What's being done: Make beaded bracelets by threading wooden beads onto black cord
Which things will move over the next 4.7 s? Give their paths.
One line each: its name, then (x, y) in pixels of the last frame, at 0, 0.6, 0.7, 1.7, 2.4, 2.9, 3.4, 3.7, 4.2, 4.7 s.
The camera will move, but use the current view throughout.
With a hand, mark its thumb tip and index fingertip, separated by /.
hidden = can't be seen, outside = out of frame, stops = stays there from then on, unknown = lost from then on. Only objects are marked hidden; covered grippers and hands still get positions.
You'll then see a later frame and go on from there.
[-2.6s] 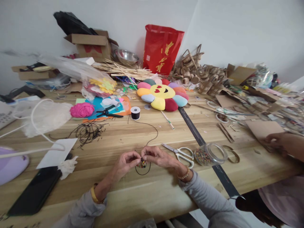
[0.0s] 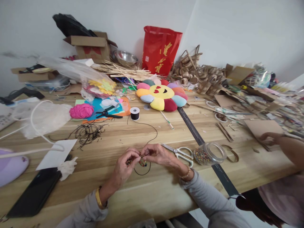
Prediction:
wooden bead bracelet on black cord: (143, 162) (140, 162) (142, 159) (138, 162) (138, 158) (138, 161) (137, 159) (138, 159) (139, 159) (143, 159)

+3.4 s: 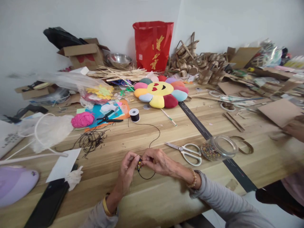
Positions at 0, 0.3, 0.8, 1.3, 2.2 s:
wooden bead bracelet on black cord: (140, 163) (141, 163) (142, 163) (146, 162) (143, 165)
right hand: (144, 162)/(145, 166) (145, 157)/(144, 159) (145, 157)/(143, 159) (145, 157)/(144, 159) (143, 160)/(143, 161)

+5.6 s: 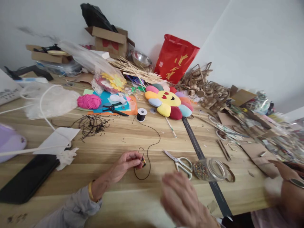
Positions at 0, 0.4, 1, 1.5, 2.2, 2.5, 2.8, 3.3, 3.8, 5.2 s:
wooden bead bracelet on black cord: (142, 163) (141, 161) (136, 160) (132, 159) (133, 158) (134, 156) (134, 152) stops
white-handled scissors: (179, 163) (176, 161) (160, 157) (146, 158) (144, 157) (145, 155) (152, 154) (155, 158) stops
left hand: (141, 162)/(141, 160) (141, 159)/(141, 161) (138, 154)/(137, 153) (137, 151)/(137, 152) (136, 150)/(136, 151) (136, 150)/(136, 150) (135, 148)/(135, 147) (135, 148)/(130, 146) (135, 147)/(131, 146) (137, 150)/(133, 148)

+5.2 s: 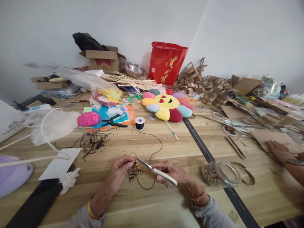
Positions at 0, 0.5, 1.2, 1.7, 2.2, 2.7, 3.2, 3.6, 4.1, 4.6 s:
wooden bead bracelet on black cord: (134, 165) (135, 168) (141, 174) (140, 175) (140, 178) (142, 173) (139, 168) (134, 167) (128, 168) (129, 168)
white-handled scissors: (156, 171) (156, 161) (157, 162) (157, 162) (157, 162) (157, 162) (156, 163) (156, 163) (157, 165) (152, 171)
left hand: (136, 164)/(133, 162) (135, 166)/(132, 165) (140, 173)/(138, 172) (140, 174)/(138, 173) (140, 175)/(138, 175) (143, 175)/(141, 172) (139, 167)/(139, 166) (134, 162)/(133, 162) (130, 161)/(129, 158) (132, 163)/(129, 160)
right hand: (157, 180)/(147, 171) (157, 165)/(150, 156) (142, 170)/(139, 171) (143, 171)/(142, 176) (144, 170)/(145, 179) (144, 170)/(141, 172) (158, 165)/(156, 160) (163, 167)/(158, 164) (156, 180)/(150, 163) (151, 186)/(146, 171)

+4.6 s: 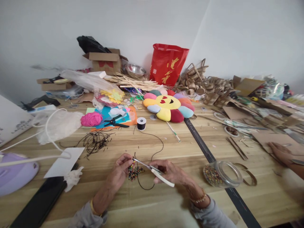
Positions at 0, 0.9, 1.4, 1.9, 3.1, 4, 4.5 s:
wooden bead bracelet on black cord: (132, 167) (134, 170) (135, 170) (134, 168) (161, 154) (178, 152) (178, 152)
white-handled scissors: (154, 170) (152, 172) (152, 172) (153, 164) (152, 169) (150, 167) (151, 166)
left hand: (134, 162)/(131, 160) (137, 165)/(134, 164) (137, 164)/(134, 164) (135, 163)/(133, 162) (141, 165)/(141, 161) (133, 158)/(133, 156) (133, 168)/(134, 169)
right hand: (152, 185)/(147, 170) (149, 182)/(146, 174) (149, 181)/(150, 177) (153, 171)/(152, 165) (163, 153)/(163, 152) (154, 170)/(155, 167) (158, 171)/(155, 165)

